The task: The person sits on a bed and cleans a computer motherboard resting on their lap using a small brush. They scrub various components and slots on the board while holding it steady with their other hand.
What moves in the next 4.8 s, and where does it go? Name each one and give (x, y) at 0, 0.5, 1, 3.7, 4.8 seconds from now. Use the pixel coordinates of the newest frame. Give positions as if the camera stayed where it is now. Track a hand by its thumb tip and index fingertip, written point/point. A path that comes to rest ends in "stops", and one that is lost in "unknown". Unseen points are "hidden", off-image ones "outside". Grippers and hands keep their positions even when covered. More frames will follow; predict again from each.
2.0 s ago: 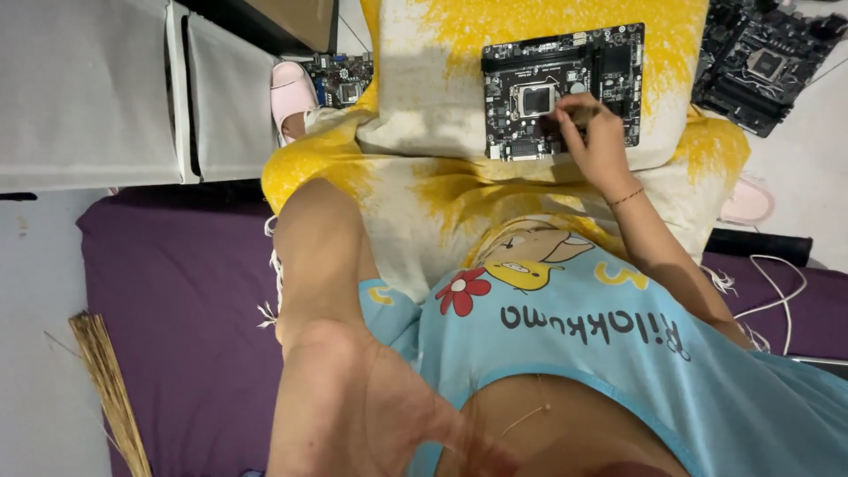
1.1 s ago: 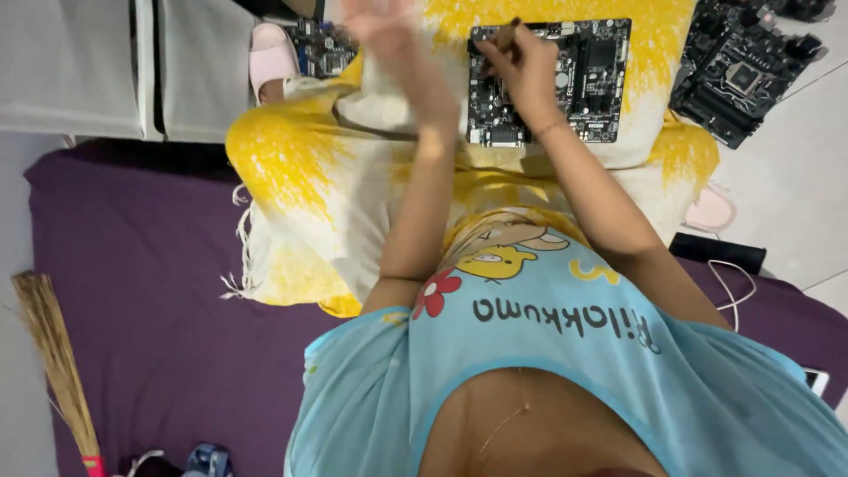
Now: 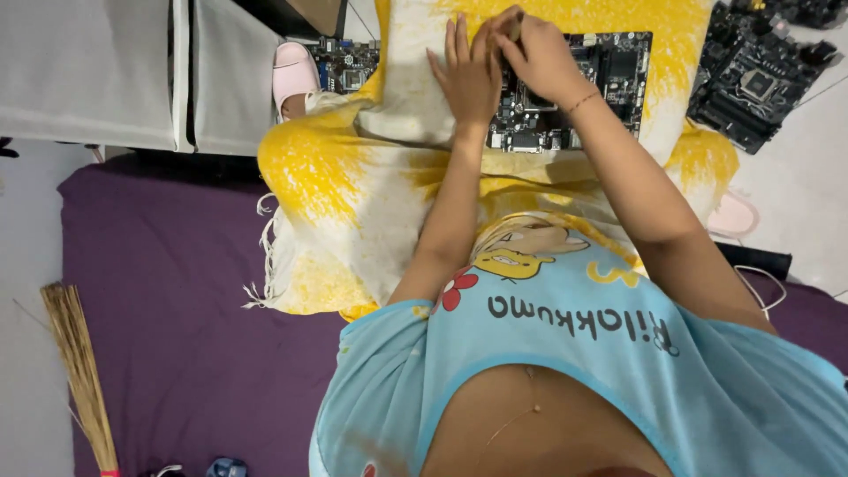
small wooden-handled brush: (507, 27) (603, 35) (520, 24) (562, 26) (612, 24)
left hand: (498, 47)/(488, 19) (505, 44)/(506, 22) (507, 43)/(504, 22) (506, 43)/(509, 27) (502, 45)/(507, 30)
right hand: (503, 27)/(500, 37) (600, 23)/(595, 23) (516, 13)/(515, 9) (560, 33)/(561, 33) (614, 12)/(620, 7)

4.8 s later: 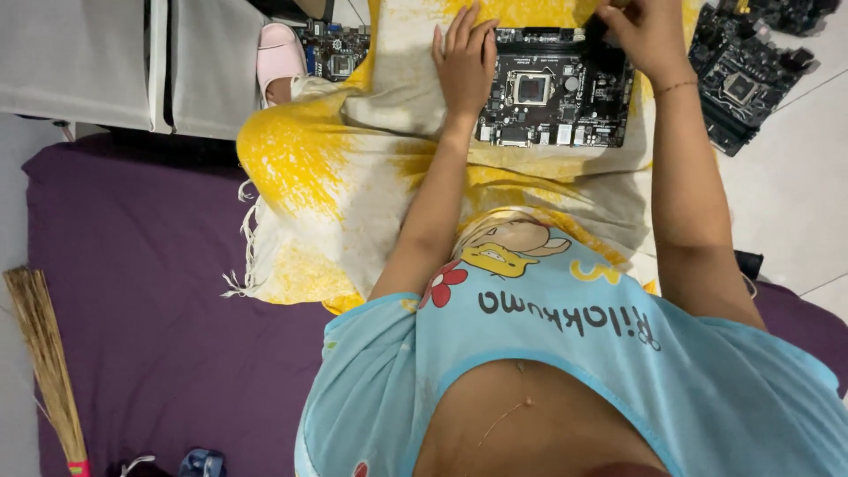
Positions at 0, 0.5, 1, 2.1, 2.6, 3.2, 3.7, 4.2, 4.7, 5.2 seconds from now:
small wooden-handled brush: (603, 19) (618, 27) (632, 35) (638, 42) (639, 44) (648, 52) (628, 70) (624, 69) (607, 87) (617, 82)

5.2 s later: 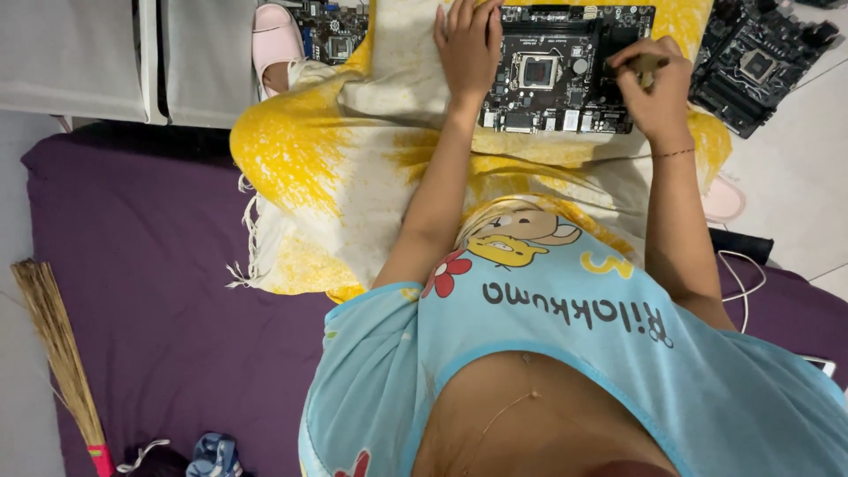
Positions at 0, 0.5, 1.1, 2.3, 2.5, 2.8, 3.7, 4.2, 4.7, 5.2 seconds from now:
small wooden-handled brush: (639, 65) (647, 63) (653, 52) (704, 36) (696, 22) (681, 4) (673, 4) (641, 41) (669, 57) (642, 64)
left hand: (496, 16)/(502, 0) (497, 17)/(503, 3) (497, 18)/(503, 5) (498, 16)/outside (497, 16)/(499, 2) (497, 18)/(503, 6) (497, 18)/(503, 6) (500, 14)/(505, 4) (504, 14)/(505, 2) outside
right hand: (622, 71)/(607, 72) (624, 72)/(611, 71) (651, 53)/(636, 56) (702, 3)/(677, 19) outside/(682, 12) outside/(658, 12) outside/(665, 10) (623, 8)/(623, 32) (639, 32)/(632, 56) (623, 43)/(632, 69)

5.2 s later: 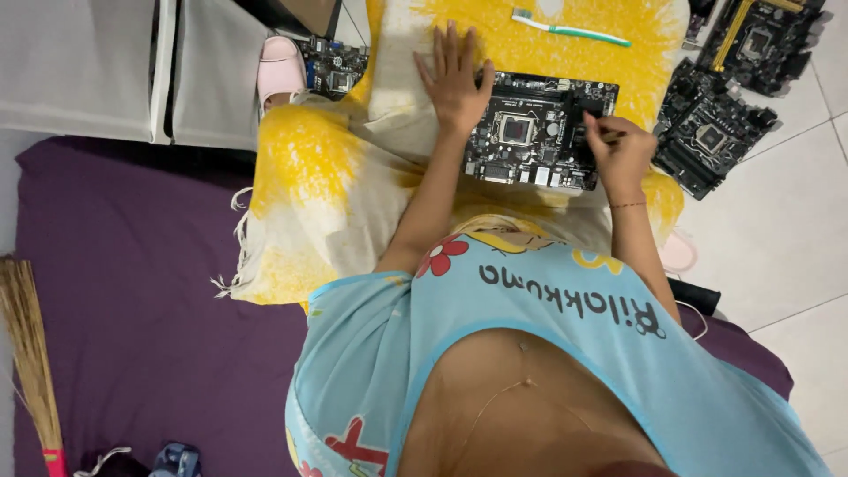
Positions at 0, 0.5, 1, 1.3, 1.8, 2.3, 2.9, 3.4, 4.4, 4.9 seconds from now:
small wooden-handled brush: (600, 134) (596, 136) (602, 135) (572, 141) (625, 135) (618, 127) (603, 126) (603, 124) (631, 143) (625, 154)
right hand: (584, 114)/(592, 137) (580, 115)/(588, 140) (587, 113)/(590, 134) (560, 120)/(573, 153) (619, 107)/(606, 134) (599, 118)/(604, 126) (591, 117)/(595, 123) (594, 114)/(595, 120) (614, 128)/(615, 138) (615, 138)/(616, 149)

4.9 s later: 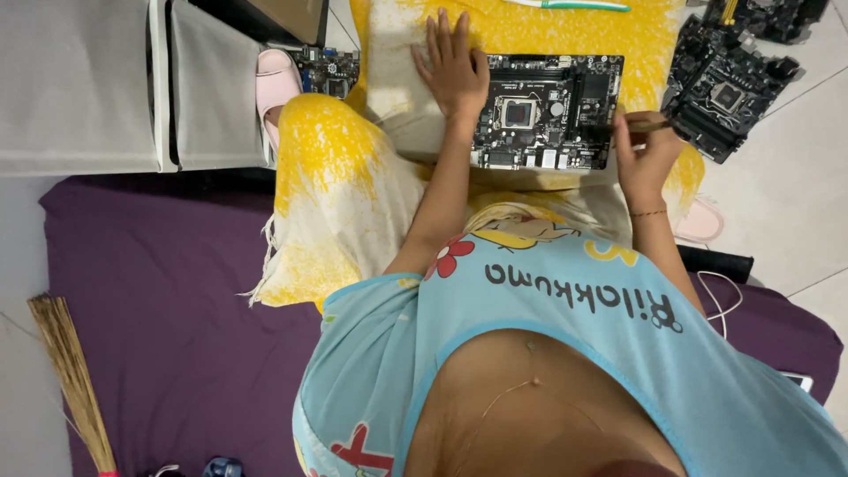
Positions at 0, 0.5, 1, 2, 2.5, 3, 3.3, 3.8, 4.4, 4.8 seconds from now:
small wooden-handled brush: (633, 127) (636, 126) (635, 136) (606, 142) (606, 140) (610, 137) (607, 143) (603, 148) (606, 167) (583, 160)
right hand: (621, 111)/(624, 122) (619, 115)/(623, 126) (620, 122)/(621, 134) (594, 135)/(605, 142) (592, 135)/(598, 142) (590, 132)/(594, 140) (592, 132)/(594, 142) (593, 135)/(591, 145) (596, 156)/(589, 152) (586, 151)/(576, 145)

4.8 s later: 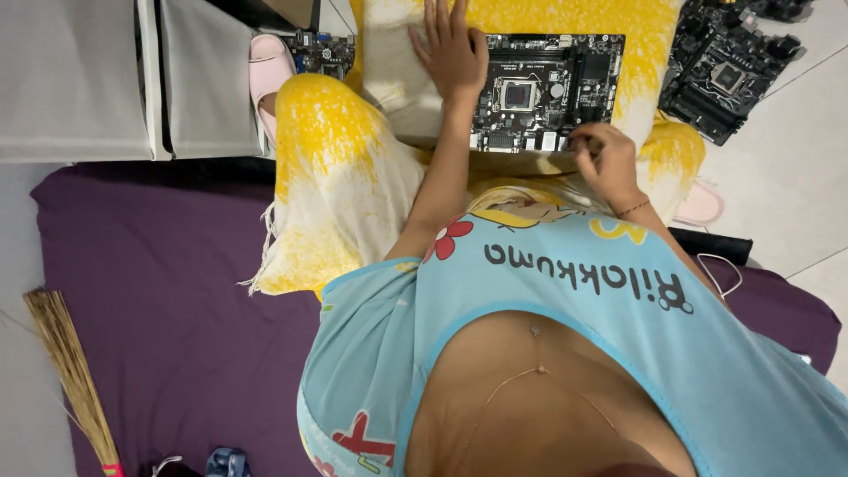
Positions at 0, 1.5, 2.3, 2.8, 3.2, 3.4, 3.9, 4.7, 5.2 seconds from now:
small wooden-handled brush: (587, 143) (530, 62) (565, 65) (551, 80) (557, 68) (546, 64) (533, 70) (515, 76) (515, 78)
right hand: (590, 133)/(580, 127) (502, 73)/(523, 83) (536, 66)/(544, 66) (537, 79)/(535, 73) (538, 68)/(536, 64) (531, 70)/(528, 65) (513, 74)/(510, 70) (502, 85)/(496, 78) (503, 87)/(496, 80)

